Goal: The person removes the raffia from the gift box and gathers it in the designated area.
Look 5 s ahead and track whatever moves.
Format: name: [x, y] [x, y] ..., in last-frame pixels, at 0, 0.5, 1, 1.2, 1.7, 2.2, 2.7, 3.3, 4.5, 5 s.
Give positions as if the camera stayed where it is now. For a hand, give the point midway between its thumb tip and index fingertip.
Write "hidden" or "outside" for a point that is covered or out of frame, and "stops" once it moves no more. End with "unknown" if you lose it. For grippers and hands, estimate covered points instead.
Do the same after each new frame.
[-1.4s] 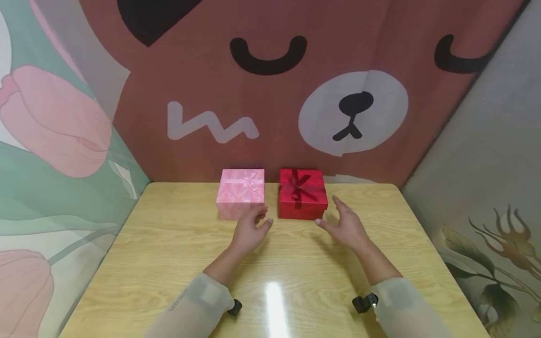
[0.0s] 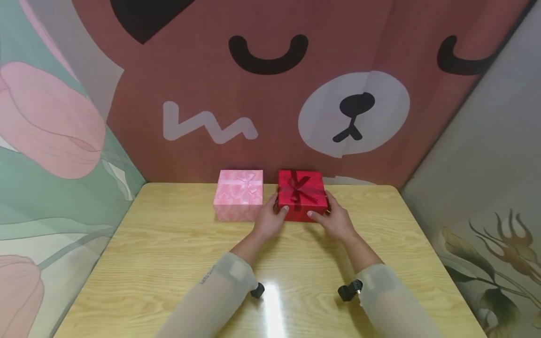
red gift box lid with ribbon bow: [301, 189] [301, 189] [301, 193] [300, 195] [301, 200] [300, 209] [297, 217] [294, 227] [273, 238] [271, 240]
red gift box base: [299, 215] [299, 216] [299, 221] [298, 222] [299, 228] [298, 237] [295, 246] [290, 257] [269, 269] [265, 270]
left hand: [284, 199] [283, 200] [283, 204] [283, 207] [282, 212] [281, 220] [278, 229] [273, 241] [253, 256] [248, 256]
right hand: [319, 201] [320, 200] [320, 204] [319, 207] [320, 211] [320, 221] [318, 231] [315, 243] [295, 255] [291, 255]

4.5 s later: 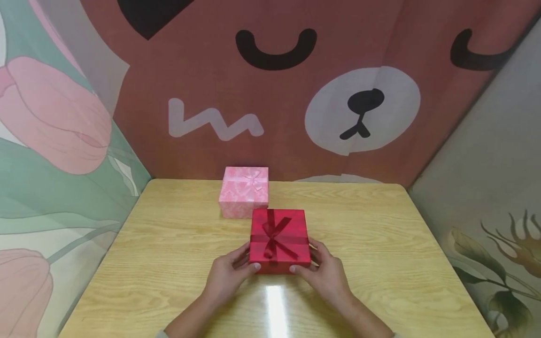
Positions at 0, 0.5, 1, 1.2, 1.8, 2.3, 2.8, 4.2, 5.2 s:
red gift box lid with ribbon bow: [279, 237] [277, 238] [276, 238] [276, 237] [276, 232] [275, 229] [268, 225] [227, 219] [210, 227]
red gift box base: [276, 269] [273, 270] [273, 270] [273, 269] [277, 243] stops
left hand: [258, 254] [254, 254] [254, 253] [254, 253] [253, 249] [251, 247] [243, 243] [201, 236] [178, 245]
right hand: [301, 253] [297, 253] [297, 252] [297, 252] [298, 248] [298, 244] [292, 241] [261, 239] [237, 246]

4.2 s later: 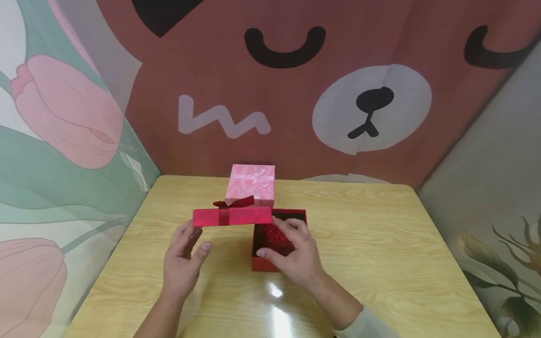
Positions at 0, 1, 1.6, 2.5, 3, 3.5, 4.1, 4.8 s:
red gift box lid with ribbon bow: [232, 215] [217, 222] [205, 225] [191, 231] [192, 226] [192, 220] [192, 217] [193, 211]
left hand: [207, 231] [185, 239] [178, 243] [167, 246] [170, 237] [170, 230] [172, 225] [175, 220]
right hand: [266, 236] [242, 242] [230, 239] [214, 243] [213, 236] [212, 229] [212, 224] [212, 220]

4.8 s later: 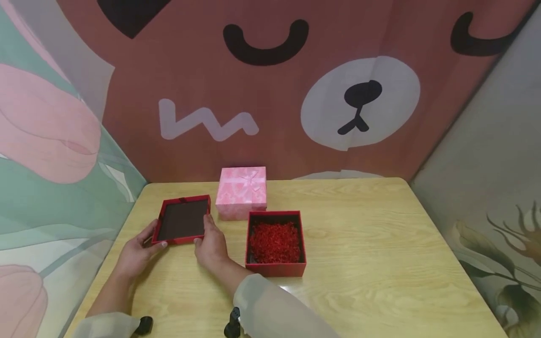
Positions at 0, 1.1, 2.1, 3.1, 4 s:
left hand: [164, 229] [164, 229] [177, 221] [219, 236] [250, 249]
right hand: [203, 227] [204, 228] [201, 235] [223, 231] [260, 230]

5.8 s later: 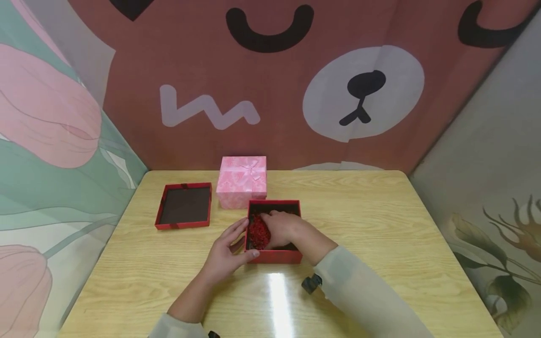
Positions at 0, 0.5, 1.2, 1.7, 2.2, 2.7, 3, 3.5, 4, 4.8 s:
bunch of red shredded raffia: [260, 233] [258, 233] [259, 241] [260, 240] [267, 237] [272, 233] [281, 229] [300, 223] [323, 218] [352, 217]
right hand: [262, 232] [262, 237] [262, 248] [264, 250] [267, 241] [269, 232] [273, 227] [291, 222] [314, 216] [346, 209]

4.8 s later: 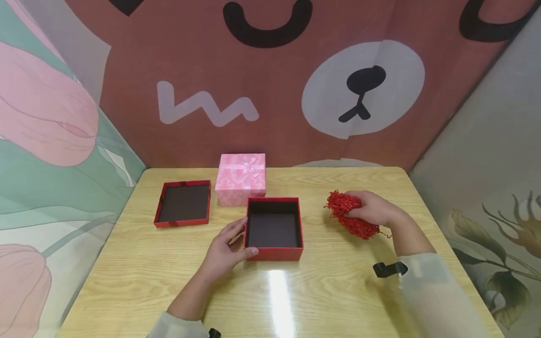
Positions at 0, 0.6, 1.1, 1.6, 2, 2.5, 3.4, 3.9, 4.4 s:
bunch of red shredded raffia: [352, 215] [369, 215] [370, 213] [370, 210] [369, 211] [369, 210] [373, 211] stops
right hand: [345, 207] [365, 205] [371, 203] [372, 202] [374, 199] [373, 198] [327, 211] [306, 229] [302, 233]

